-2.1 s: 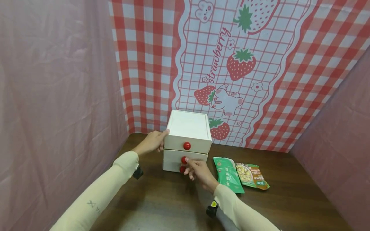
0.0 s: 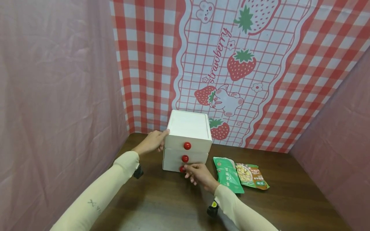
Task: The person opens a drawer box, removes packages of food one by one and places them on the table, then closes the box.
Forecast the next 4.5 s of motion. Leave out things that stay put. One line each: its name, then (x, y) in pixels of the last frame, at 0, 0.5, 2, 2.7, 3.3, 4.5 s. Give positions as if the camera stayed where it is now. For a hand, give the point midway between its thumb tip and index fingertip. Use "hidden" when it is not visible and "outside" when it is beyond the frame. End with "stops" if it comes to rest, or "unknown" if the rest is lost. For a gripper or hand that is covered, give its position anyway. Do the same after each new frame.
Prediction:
white bottom drawer with red knob: (182, 167) (182, 168) (182, 168) (183, 168) (182, 173) (182, 182)
right hand: (188, 168) (187, 171) (185, 169) (185, 170) (185, 176) (184, 185)

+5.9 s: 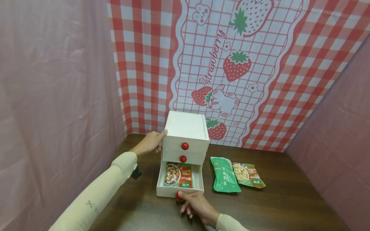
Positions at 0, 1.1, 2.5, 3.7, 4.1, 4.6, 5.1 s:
right hand: (182, 196) (182, 204) (190, 180) (193, 192) (193, 192) (192, 191) (190, 186)

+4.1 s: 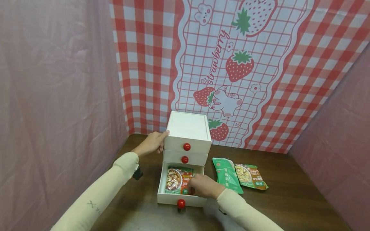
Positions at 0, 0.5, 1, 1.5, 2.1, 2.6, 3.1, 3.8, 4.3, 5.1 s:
green and red-orange food packet: (179, 181) (179, 180) (178, 177) (178, 172) (180, 170) (180, 170) (181, 174) (183, 177) (187, 175) (192, 169)
right hand: (194, 193) (193, 192) (192, 187) (191, 181) (193, 175) (195, 172) (197, 172) (200, 171) (204, 169) (210, 164)

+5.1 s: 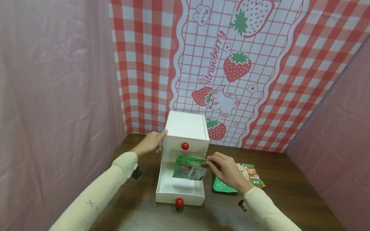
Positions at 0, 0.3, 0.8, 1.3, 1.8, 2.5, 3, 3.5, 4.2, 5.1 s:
green and red-orange food packet: (190, 167) (192, 166) (196, 165) (201, 165) (206, 164) (216, 164) (223, 164) (228, 164) (235, 163) (244, 163)
right hand: (209, 163) (211, 162) (215, 161) (220, 162) (225, 161) (235, 161) (242, 161) (247, 161) (254, 161) (264, 161)

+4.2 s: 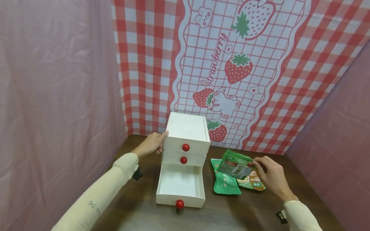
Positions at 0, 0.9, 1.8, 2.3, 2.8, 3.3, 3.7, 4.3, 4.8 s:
green and red-orange food packet: (236, 165) (244, 165) (255, 167) (258, 168) (264, 168) (272, 165) (275, 169) (270, 175) (271, 177)
right hand: (255, 163) (264, 163) (275, 164) (277, 166) (282, 166) (290, 165) (294, 172) (292, 184) (292, 187)

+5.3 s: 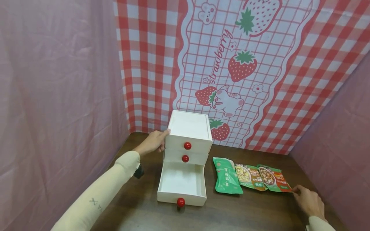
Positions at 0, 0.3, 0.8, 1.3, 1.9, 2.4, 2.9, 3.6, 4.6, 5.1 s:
right hand: (294, 190) (294, 192) (295, 190) (290, 184) (271, 178) (257, 177) (245, 175) (233, 178) (222, 183) (218, 186)

